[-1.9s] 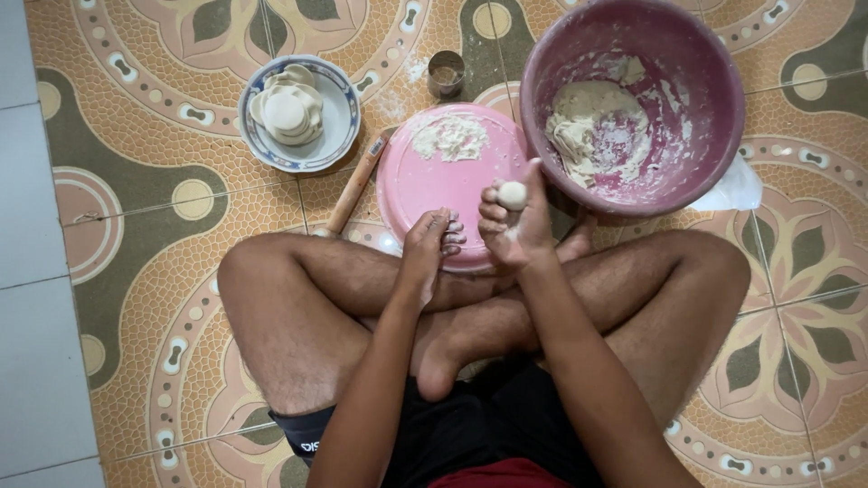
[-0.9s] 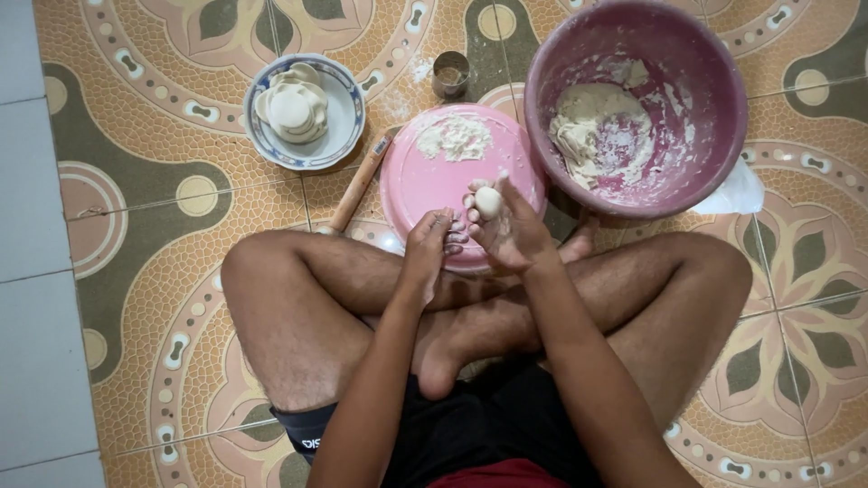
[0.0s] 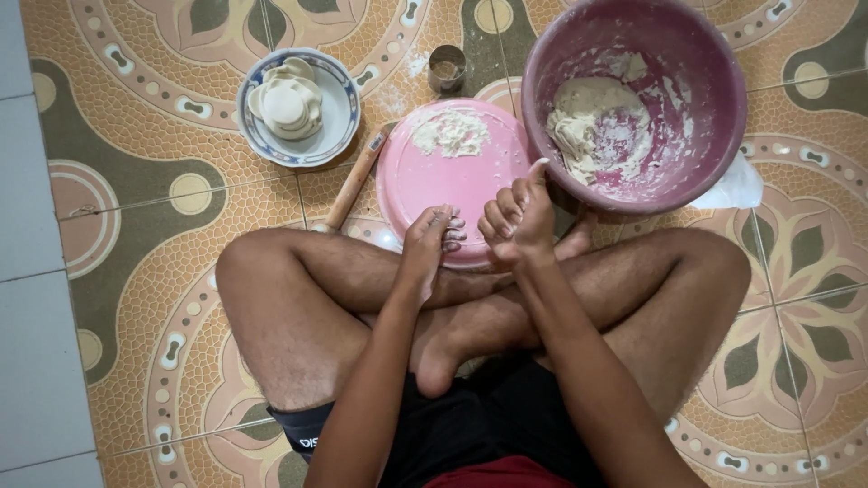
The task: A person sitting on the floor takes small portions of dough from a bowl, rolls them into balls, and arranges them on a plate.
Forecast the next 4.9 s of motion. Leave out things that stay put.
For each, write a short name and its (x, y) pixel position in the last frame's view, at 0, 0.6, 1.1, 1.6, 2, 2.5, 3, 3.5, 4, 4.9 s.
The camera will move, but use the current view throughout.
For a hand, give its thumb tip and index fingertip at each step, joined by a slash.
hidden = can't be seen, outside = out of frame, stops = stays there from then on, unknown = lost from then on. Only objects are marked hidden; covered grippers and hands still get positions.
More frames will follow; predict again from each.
small white dough ball: (498, 199) (504, 198) (527, 214) (512, 181) (520, 207) (529, 199) (533, 194) (512, 186) (521, 211) (525, 208)
right hand: (551, 165)/(531, 211) (525, 162)/(488, 177) (566, 163)/(531, 197) (537, 157)/(531, 158) (567, 153)/(519, 180) (558, 147)/(540, 175) (569, 148)/(523, 174) (556, 148)/(511, 166) (549, 150)/(533, 196) (565, 154)/(536, 191)

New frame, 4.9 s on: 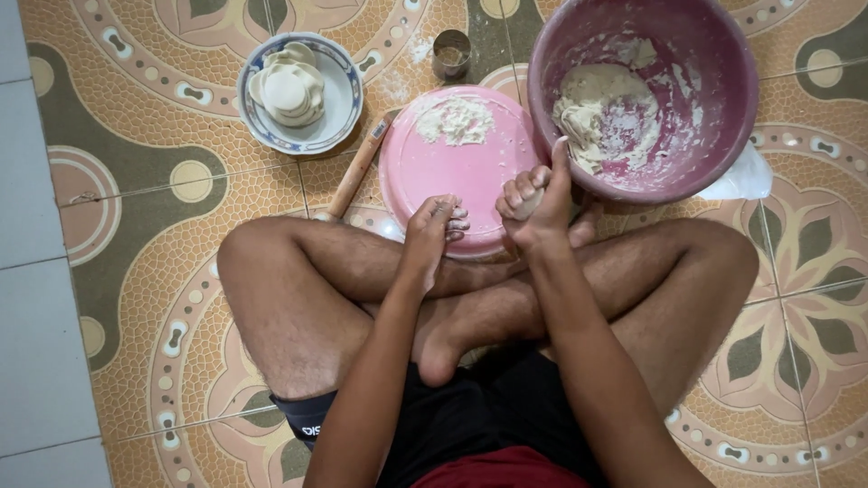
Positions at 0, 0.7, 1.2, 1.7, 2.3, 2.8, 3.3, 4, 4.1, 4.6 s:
small white dough ball: (528, 202) (520, 185) (517, 190) (524, 197) (519, 181) (515, 191) (525, 198) (517, 179) (515, 182) (520, 199)
right hand: (568, 147)/(539, 184) (562, 143)/(520, 158) (553, 142)/(520, 171) (562, 143)/(528, 180) (555, 141)/(507, 158) (552, 142)/(519, 176) (557, 143)/(533, 178) (537, 149)/(509, 163) (530, 149)/(507, 166) (544, 145)/(522, 186)

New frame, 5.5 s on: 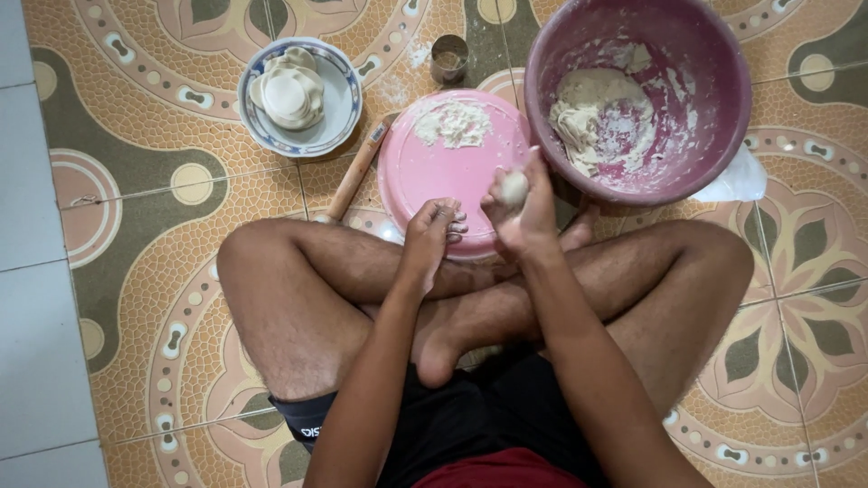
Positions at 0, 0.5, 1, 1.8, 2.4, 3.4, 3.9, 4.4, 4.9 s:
small white dough ball: (513, 188) (498, 199) (509, 197) (512, 205) (523, 195) (496, 187) (516, 201) (511, 188) (492, 185)
right hand: (539, 148)/(517, 173) (508, 153)/(492, 175) (520, 150)/(507, 192) (529, 152)/(510, 185) (555, 145)/(524, 188) (526, 150)/(495, 162) (545, 146)/(509, 168) (539, 146)/(497, 162) (515, 153)/(504, 170)

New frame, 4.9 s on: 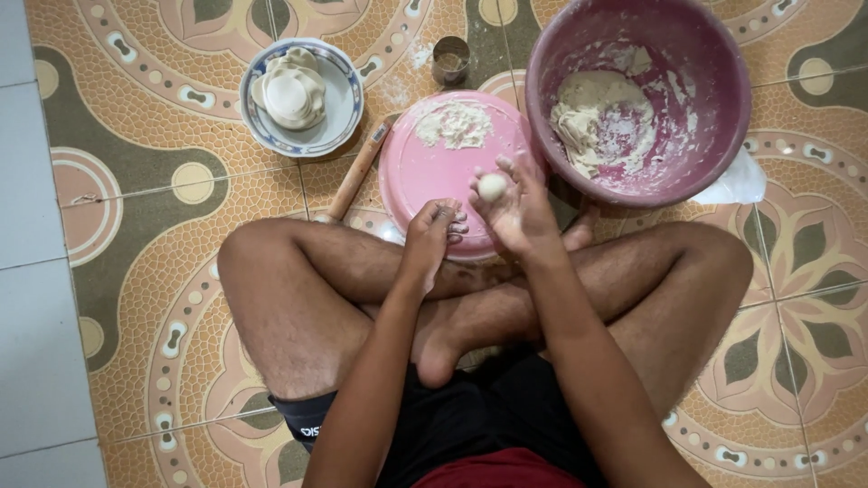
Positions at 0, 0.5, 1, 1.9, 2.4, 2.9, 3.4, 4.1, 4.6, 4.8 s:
small white dough ball: (492, 187) (505, 197) (505, 182) (492, 192) (496, 190) (519, 203) (504, 193) (511, 209) (524, 201) (521, 202)
right hand: (516, 155)/(504, 172) (527, 150)/(502, 187) (527, 150)/(496, 174) (510, 156)/(482, 172) (524, 152)/(499, 168) (552, 152)/(519, 193) (521, 157)/(495, 172) (536, 158)/(508, 180) (553, 153)/(522, 182) (550, 153)/(520, 184)

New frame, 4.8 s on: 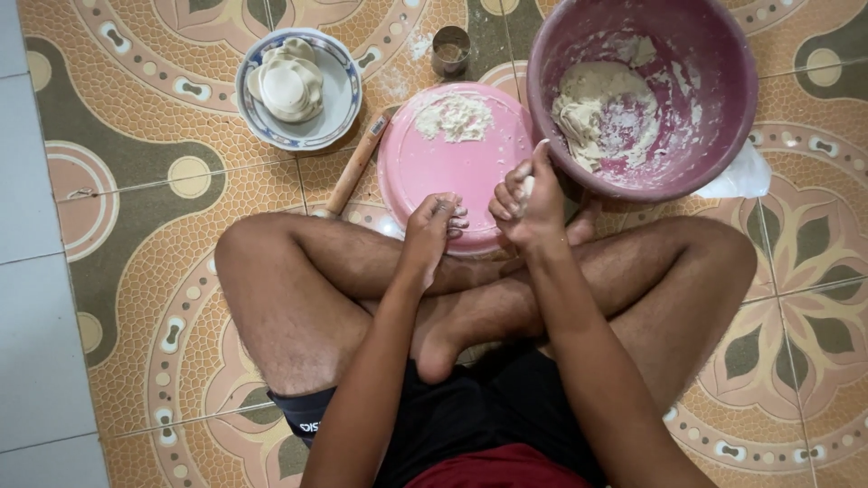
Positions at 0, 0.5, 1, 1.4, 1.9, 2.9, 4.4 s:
small white dough ball: (523, 192) (521, 195) (508, 172) (515, 186) (512, 175) (525, 191) (508, 180)
right hand: (554, 143)/(523, 174) (553, 143)/(518, 176) (536, 142)/(494, 166) (545, 143)/(516, 166) (541, 138)/(510, 155) (557, 142)/(526, 178) (541, 141)/(502, 165)

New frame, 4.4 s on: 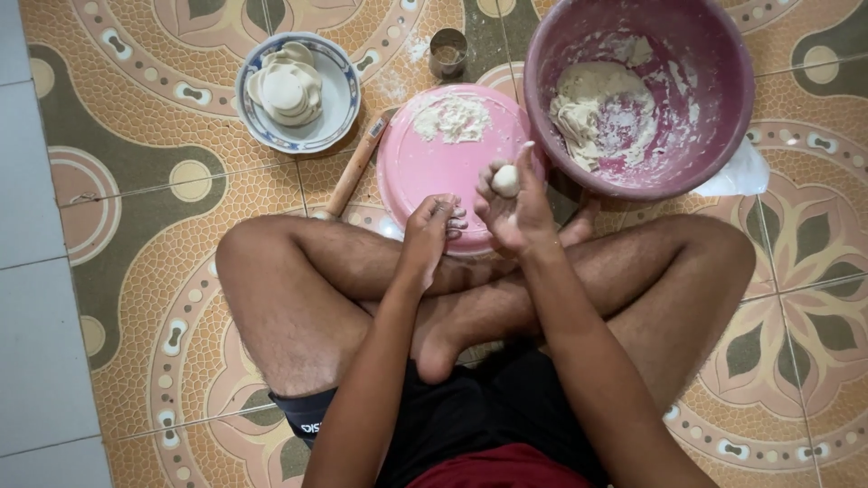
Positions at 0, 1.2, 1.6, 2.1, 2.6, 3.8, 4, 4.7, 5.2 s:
small white dough ball: (506, 180) (516, 184) (532, 186) (509, 185) (504, 181) (503, 175) (507, 178) (486, 181) (469, 204)
left hand: (452, 200)/(459, 200) (450, 201)/(457, 201) (451, 202)/(457, 201) (453, 198)/(460, 201) (454, 199)/(460, 201) (455, 201)/(461, 202) (454, 201)/(460, 201) (450, 198)/(454, 195) (469, 213)/(471, 206)
right hand: (539, 141)/(500, 166) (553, 141)/(514, 156) (570, 137)/(528, 152) (508, 151)/(500, 157) (525, 143)/(489, 157) (533, 141)/(497, 161) (532, 143)/(496, 168) (504, 157)/(484, 162) (474, 197)/(468, 202)

